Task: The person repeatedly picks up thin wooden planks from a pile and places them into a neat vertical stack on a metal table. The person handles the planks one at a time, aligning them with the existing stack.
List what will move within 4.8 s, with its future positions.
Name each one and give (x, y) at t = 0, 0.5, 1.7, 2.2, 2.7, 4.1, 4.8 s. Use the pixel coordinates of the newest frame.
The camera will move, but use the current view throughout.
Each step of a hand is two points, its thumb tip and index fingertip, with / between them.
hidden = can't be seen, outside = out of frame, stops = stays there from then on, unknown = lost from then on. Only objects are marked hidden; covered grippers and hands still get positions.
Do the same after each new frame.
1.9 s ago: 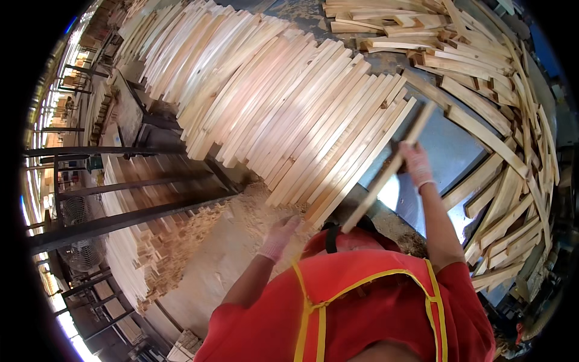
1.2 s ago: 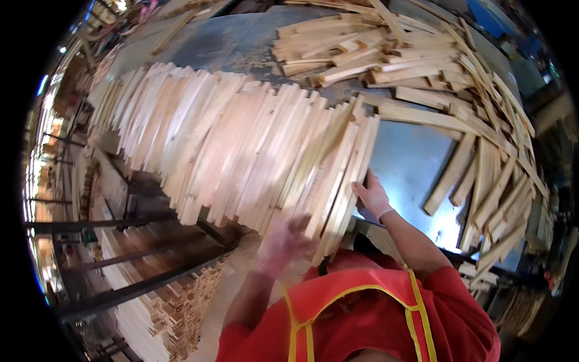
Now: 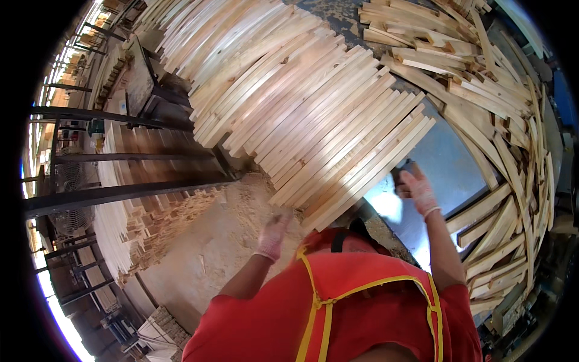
pale wooden plank: (404, 176) (376, 174) hidden hidden hidden hidden hidden
tan wooden plank: hidden hidden (498, 214) (478, 185) (390, 163) (359, 165) hidden
pale wooden plank: hidden hidden hidden hidden (470, 207) (400, 199) (387, 202)
left hand: (287, 214)/(284, 215) (306, 208)/(314, 207) (275, 141)/(273, 114) (353, 182)/(354, 145) (359, 184)/(359, 149) (378, 214)/(381, 189) (388, 203)/(392, 195)
right hand: (402, 174)/(406, 161) (375, 173)/(383, 164) (358, 164)/(377, 150) (462, 185)/(483, 172) (375, 182)/(382, 166) (450, 199)/(459, 171) (407, 214)/(436, 192)

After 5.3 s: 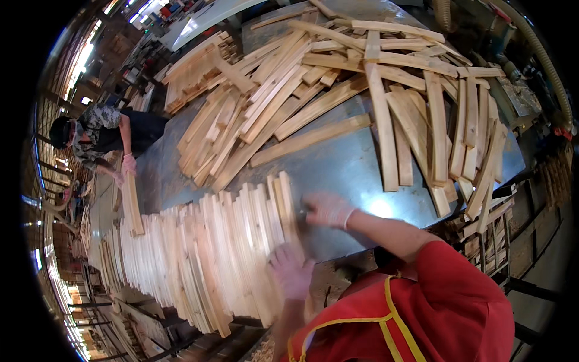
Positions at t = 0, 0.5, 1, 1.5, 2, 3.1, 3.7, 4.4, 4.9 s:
pale wooden plank: (383, 127) (383, 127) (315, 209) (297, 226) (297, 230) hidden hidden hidden hidden
pale wooden plank: hidden (405, 127) (424, 174) (308, 220) (307, 225) hidden hidden hidden hidden
knotted wooden plank: hidden hidden hidden (382, 103) (359, 90) (281, 239) (282, 253) (291, 245) (291, 245)
pale flat wooden plank: hidden hidden hidden hidden hidden hidden hidden (223, 229) (171, 272)
left hand: (306, 261)/(283, 245) (337, 246)/(312, 230) (332, 255)/(317, 242) (333, 265)/(310, 250) (322, 270)/(308, 253) (292, 268)/(278, 251) (273, 259)/(250, 253) (220, 250)/(208, 248) (326, 262)/(318, 251)
right hand: (314, 212)/(313, 200) (385, 164)/(391, 138) (418, 182)/(428, 159) (326, 246)/(317, 233) (385, 130)/(389, 109) (337, 273)/(322, 255) (278, 189)/(267, 181) (307, 261)/(324, 226) (306, 243)/(318, 225)

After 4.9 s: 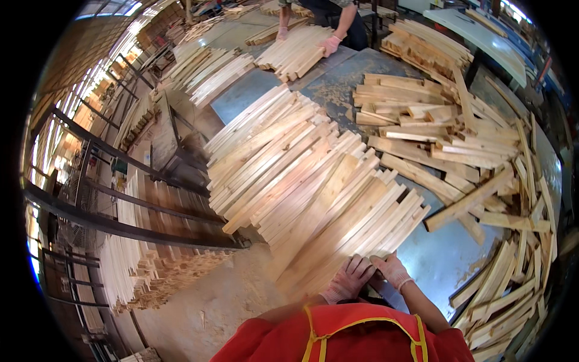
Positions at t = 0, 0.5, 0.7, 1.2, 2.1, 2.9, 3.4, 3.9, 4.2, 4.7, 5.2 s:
tan wooden plank: (470, 199) (470, 199) (470, 199) (470, 199) (453, 232) (312, 159) (301, 176) (301, 176) (301, 176) hidden hidden
tan wooden plank: hidden hidden hidden (416, 169) (397, 230) (377, 233) (360, 178) (354, 189) (336, 181) (320, 168) hidden
tan wooden plank: hidden hidden hidden hidden (401, 248) (400, 238) (385, 186) (360, 187) (336, 181) (323, 169) hidden
pale wooden plank: hidden hidden hidden hidden (468, 212) (468, 212) (468, 212) (447, 219) (390, 188) (316, 158) hidden
left hand: (368, 283)/(372, 270) (337, 255)/(345, 246) (309, 228)/(316, 213) (281, 194)/(285, 172) (347, 249)/(348, 231) (297, 187)/(293, 162) (349, 226)/(348, 193) (314, 224)/(322, 200) (296, 222)/(303, 194) (293, 209)/(291, 184) (347, 189)/(350, 164)
right hand: (374, 256)/(388, 253) (355, 224)/(358, 237) (319, 190)/(333, 203) (386, 148)/(401, 136) (436, 235)/(445, 238) (392, 238)/(414, 240) (415, 216)/(428, 205) (442, 246)/(455, 220) (415, 213)/(424, 192) (337, 162)/(341, 172) (455, 169)/(455, 171)

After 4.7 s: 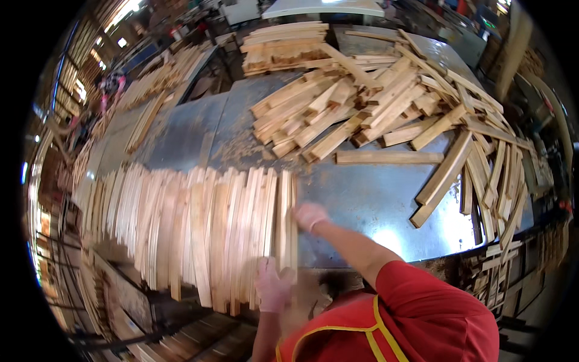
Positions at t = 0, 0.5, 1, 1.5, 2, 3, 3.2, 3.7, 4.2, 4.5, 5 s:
bunch of pale wooden planks: (394, 104) (394, 104) (400, 98) (358, 205) (303, 219) (296, 236) (296, 236) (296, 236) hidden hidden hidden
tan wooden plank: hidden hidden hidden hidden (438, 178) (408, 198) (379, 242) (300, 253) (300, 240) (386, 189) (514, 275)
tan wooden plank: hidden hidden hidden (446, 187) (446, 187) (446, 187) (439, 197) (317, 241) (308, 244) hidden hidden
tan wooden plank: hidden hidden hidden hidden hidden hidden hidden hidden (391, 136) (391, 136) (393, 165)
left hand: (294, 273)/(272, 255) (321, 220)/(306, 199) (385, 130)/(369, 105) (353, 283)/(331, 270) (314, 275)/(291, 254) (380, 240)/(371, 218) (348, 301)/(340, 278) (297, 307)/(292, 305) (250, 314)/(263, 309) (286, 272)/(279, 261) (385, 198)/(368, 182)
right hand: (292, 205)/(300, 209) (384, 128)/(384, 130) (383, 129)/(383, 131) (358, 234)/(361, 223) (322, 236)/(323, 222) (405, 166)/(407, 154) (410, 222)/(405, 216) (317, 243)/(317, 233) (299, 266)/(293, 240) (332, 240)/(343, 199) (507, 276)/(509, 278)

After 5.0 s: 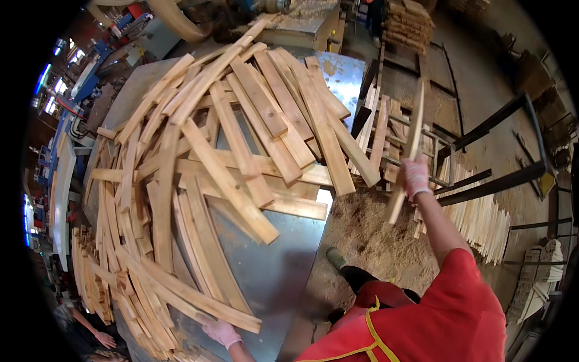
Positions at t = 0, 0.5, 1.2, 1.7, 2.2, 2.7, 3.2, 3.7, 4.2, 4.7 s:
tan wooden plank: (188, 291) (184, 307) (211, 335) outside outside hidden hidden hidden hidden hidden
tan wooden plank: hidden (220, 256) (220, 256) (220, 256) (234, 276) (207, 357) outside outside outside hidden
yellowish wooden plank: hidden hidden (242, 210) (241, 212) (218, 241) (236, 340) outside outside outside outside
yellowish wooden plank: hidden hidden (168, 293) (168, 293) (168, 293) (168, 293) (168, 293) (168, 293) (186, 305) outside
left hand: (219, 308)/(201, 315) (228, 322)/(221, 321) (261, 353)/(238, 351) (247, 354)/(225, 357) (272, 325)/(247, 314) outside outside outside outside outside
right hand: (402, 159)/(407, 153) (377, 153)/(374, 152) (306, 229)/(299, 207) (261, 245)/(249, 219) (227, 246)/(230, 243) (251, 348)/(246, 330) outside (218, 338)/(199, 323) (193, 313)/(186, 297) (238, 361)/(238, 356)

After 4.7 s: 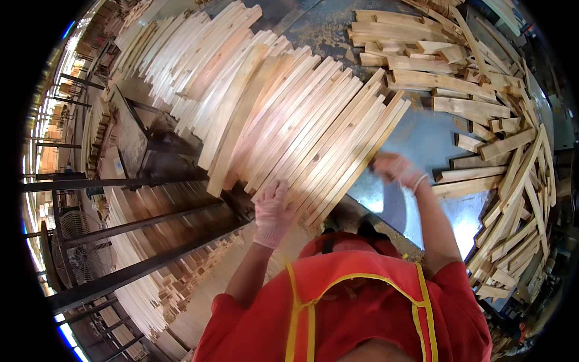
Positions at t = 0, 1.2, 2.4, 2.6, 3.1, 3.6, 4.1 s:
tan wooden plank: hidden hidden (496, 171) (496, 171) (506, 169) (445, 191) (452, 178)
pair of pale wooden planks: hidden hidden (516, 180) (511, 175) (499, 181) (402, 176) (378, 150)
left hand: (292, 204)/(285, 181) (292, 160)/(286, 160) (276, 148)/(266, 115) (274, 144)/(269, 113) (407, 177)/(407, 150) (353, 223)/(357, 214) (369, 204)/(372, 173)
right hand: (376, 167)/(373, 163) (354, 167)/(363, 151) (385, 141)/(394, 126) (474, 176)/(492, 179) (475, 200)/(498, 194) (369, 212)/(383, 190) (403, 188)/(412, 175)

